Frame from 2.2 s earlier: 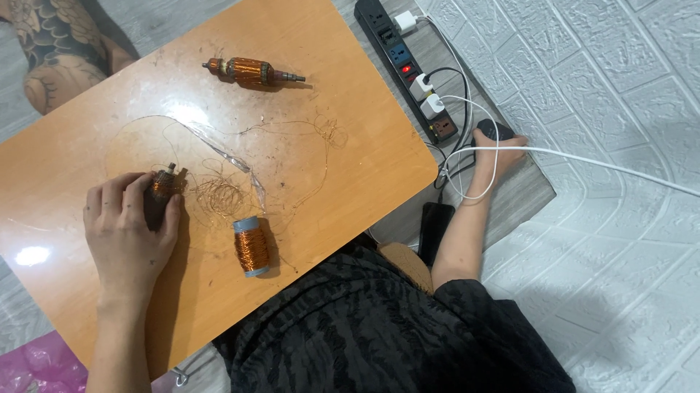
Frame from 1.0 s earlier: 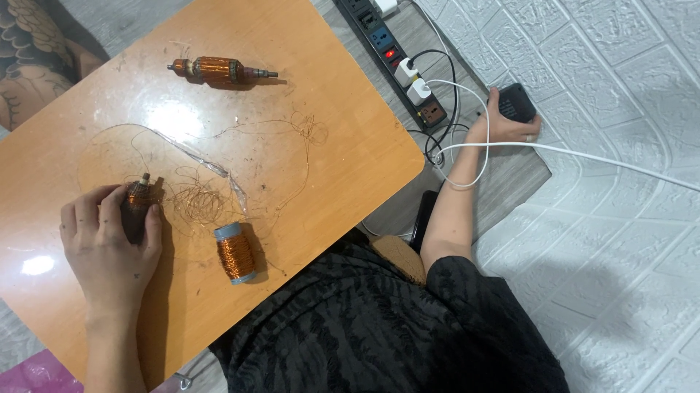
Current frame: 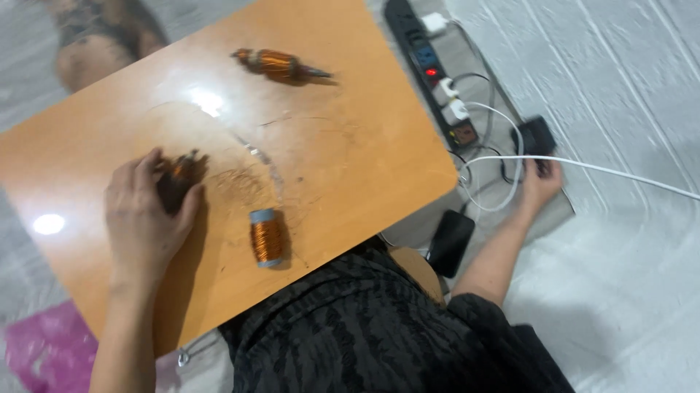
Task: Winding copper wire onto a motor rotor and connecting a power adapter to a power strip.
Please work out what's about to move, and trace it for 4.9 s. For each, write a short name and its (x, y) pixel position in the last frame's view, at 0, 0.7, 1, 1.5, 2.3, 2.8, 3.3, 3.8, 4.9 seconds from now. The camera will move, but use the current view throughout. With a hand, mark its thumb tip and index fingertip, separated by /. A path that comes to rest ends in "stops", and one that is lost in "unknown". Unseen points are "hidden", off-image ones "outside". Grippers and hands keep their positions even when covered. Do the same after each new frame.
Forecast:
dark partly wound motor rotor: (175, 183) (167, 190) stops
small black JBL speaker: (534, 138) (545, 141) (549, 109) (483, 108) (460, 110) (461, 109) (463, 109) (462, 116) (458, 106)
black charging cable: (503, 169) (503, 169) (524, 173) (496, 160) (489, 159) (487, 158) (486, 159) (492, 161) (480, 164)
left hand: (197, 186)/(157, 151) (238, 183)/(215, 142) (340, 125)/(358, 108) (455, 125)/(464, 71) (437, 112)/(466, 74) (437, 110)/(465, 72) (432, 110)/(461, 69) (452, 132)/(482, 81) (438, 118)/(476, 78)
right hand: (529, 158)/(548, 150) (542, 155)/(555, 149) (552, 141)/(559, 124) (492, 136)/(502, 121) (479, 134)/(481, 126) (481, 131)/(486, 126) (483, 138)/(484, 130) (483, 145)/(486, 135) (469, 142)/(478, 132)

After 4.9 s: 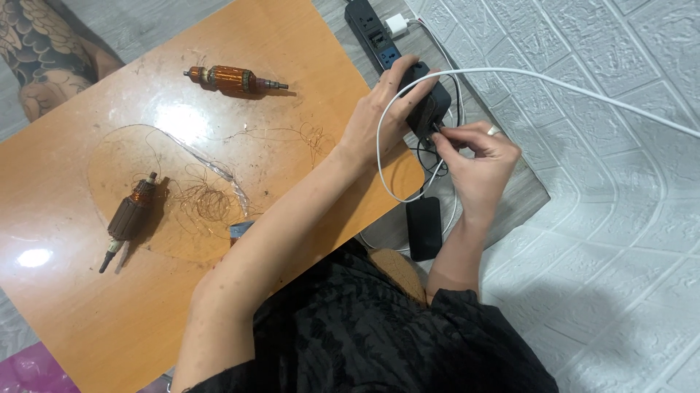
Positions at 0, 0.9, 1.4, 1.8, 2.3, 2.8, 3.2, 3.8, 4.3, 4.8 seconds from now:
small black JBL speaker: (423, 102) (425, 104) (440, 110) (491, 119) (503, 139) (512, 133) (514, 133) (507, 136) stops
black charging cable: (436, 162) (435, 162) (440, 165) (485, 174) stops
left hand: (407, 115)/(435, 72) (412, 108)/(444, 80) (424, 119)/(450, 71) (404, 109)/(437, 66) (406, 109)/(438, 66) (405, 108)/(436, 67) (406, 106)/(436, 66) (411, 102)/(438, 69) stops
right hand: (435, 138)/(442, 128) (440, 134)/(444, 125) (445, 141)/(468, 101) (496, 137)/(511, 116) (508, 150)/(528, 136) (514, 145)/(541, 143) (517, 148)/(541, 142) (524, 113)/(527, 120) (501, 108)/(513, 118) (513, 118)/(503, 117)

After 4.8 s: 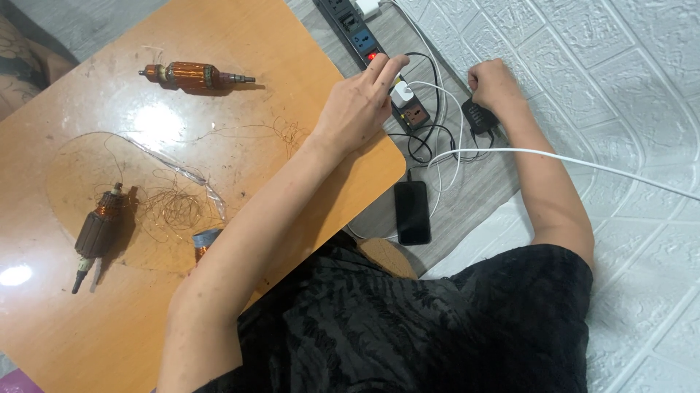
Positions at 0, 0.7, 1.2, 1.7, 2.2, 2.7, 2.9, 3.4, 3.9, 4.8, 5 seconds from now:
right hand: (487, 92)/(477, 92) (482, 89)/(474, 90) (483, 90)/(473, 90) (482, 108)/(495, 86) (490, 113)/(503, 114) (489, 112)/(497, 110) (497, 103)/(499, 95) (498, 93)/(481, 81) (502, 111)/(479, 92) (498, 103)/(486, 87) (501, 106)/(472, 79)

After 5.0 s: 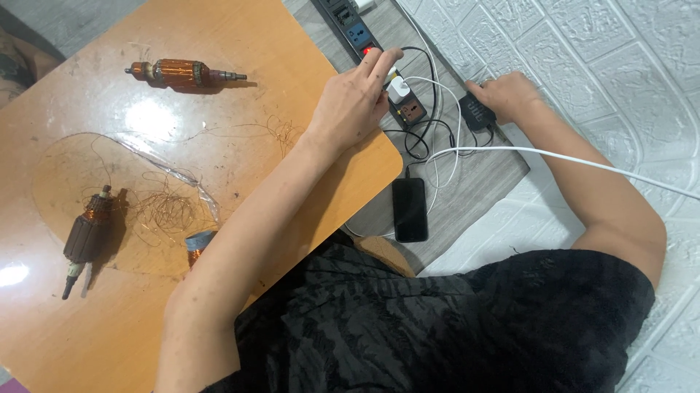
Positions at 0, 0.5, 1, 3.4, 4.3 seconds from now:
dark partly wound motor rotor: (85, 238) (85, 238) (85, 238) (85, 238) (243, 247)
small black JBL speaker: (477, 110) (502, 122) stops
spool of copper wire: (198, 249) (198, 249) (198, 249) (198, 249) (248, 263)
small wooden folding table: (161, 194) (161, 194) (161, 194) (203, 199) (169, 194)
left hand: (375, 88)/(397, 49) (367, 127)/(379, 98) (57, 275)/(21, 249) unknown
right hand: (502, 107)/(474, 80) (485, 51)/(505, 36) (410, 362)/(421, 362) (248, 18)/(246, 6) (234, 7)/outside

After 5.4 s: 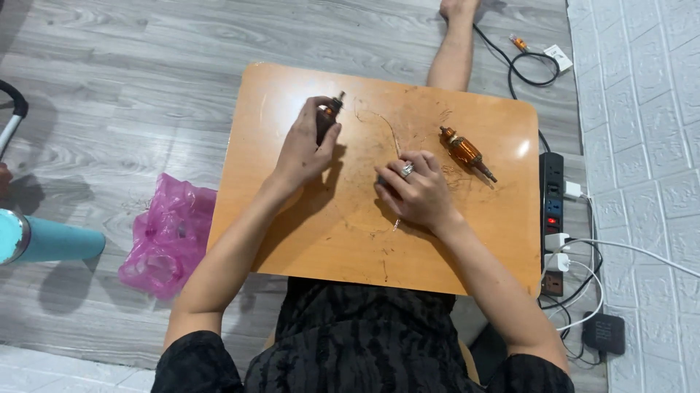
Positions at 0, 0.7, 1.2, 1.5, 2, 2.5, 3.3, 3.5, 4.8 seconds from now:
dark partly wound motor rotor: (325, 122) (368, 156) (367, 157) (363, 151) (365, 153) (367, 160) (373, 164) (373, 164) (345, 132)
spool of copper wire: hidden (390, 190) (389, 228) stops
loose thin copper wire: (385, 180) (397, 172) (405, 166) (416, 162) (405, 167) (395, 173) (391, 176) (390, 175) (383, 172)
left hand: (339, 129)/(333, 102) (388, 180)/(384, 143) (376, 156)/(383, 140) (373, 149)/(378, 134) (375, 150)/(379, 139) (383, 154)/(385, 148) (381, 159)/(392, 151) (380, 159)/(396, 154) (361, 138)/(349, 118)
right hand: (374, 183)/(375, 167) (369, 180)/(416, 142) (404, 163)/(411, 145) (424, 155)/(426, 137) (413, 170)/(406, 135) (392, 170)/(399, 154) (384, 173)/(398, 155) (387, 175)/(400, 159) (383, 179)/(381, 164)

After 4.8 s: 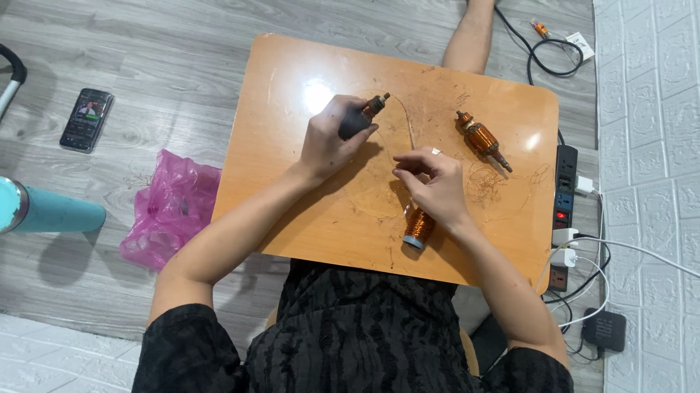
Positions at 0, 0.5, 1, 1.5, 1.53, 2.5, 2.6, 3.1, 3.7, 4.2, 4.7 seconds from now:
dark partly wound motor rotor: (357, 120) (349, 117) (371, 137) (374, 142) (375, 143) (383, 159) (380, 156) (384, 153) (382, 154) (386, 171) (383, 150)
loose thin copper wire: (393, 164) (386, 167) (392, 155) (388, 157) (387, 157) (404, 157) (402, 158) (410, 162) (406, 160) (405, 161) (402, 165)
left hand: (376, 126)/(365, 105) (364, 122)/(361, 98) (376, 134)/(381, 119) (382, 142)/(386, 126) (381, 142)/(385, 125) (392, 163)/(396, 153) (391, 160)/(395, 146) (394, 158)/(399, 141) (388, 150)/(398, 141) (393, 170)/(401, 157) (392, 150)/(395, 140)
right hand: (396, 170)/(395, 155) (398, 169)/(389, 174) (410, 162)/(396, 133) (395, 158)/(385, 156) (394, 158)/(384, 156) (405, 156)/(402, 160) (401, 160)/(399, 163) (404, 162)/(397, 165) (405, 164)/(402, 165) (407, 161)/(401, 163) (403, 168)/(401, 171)

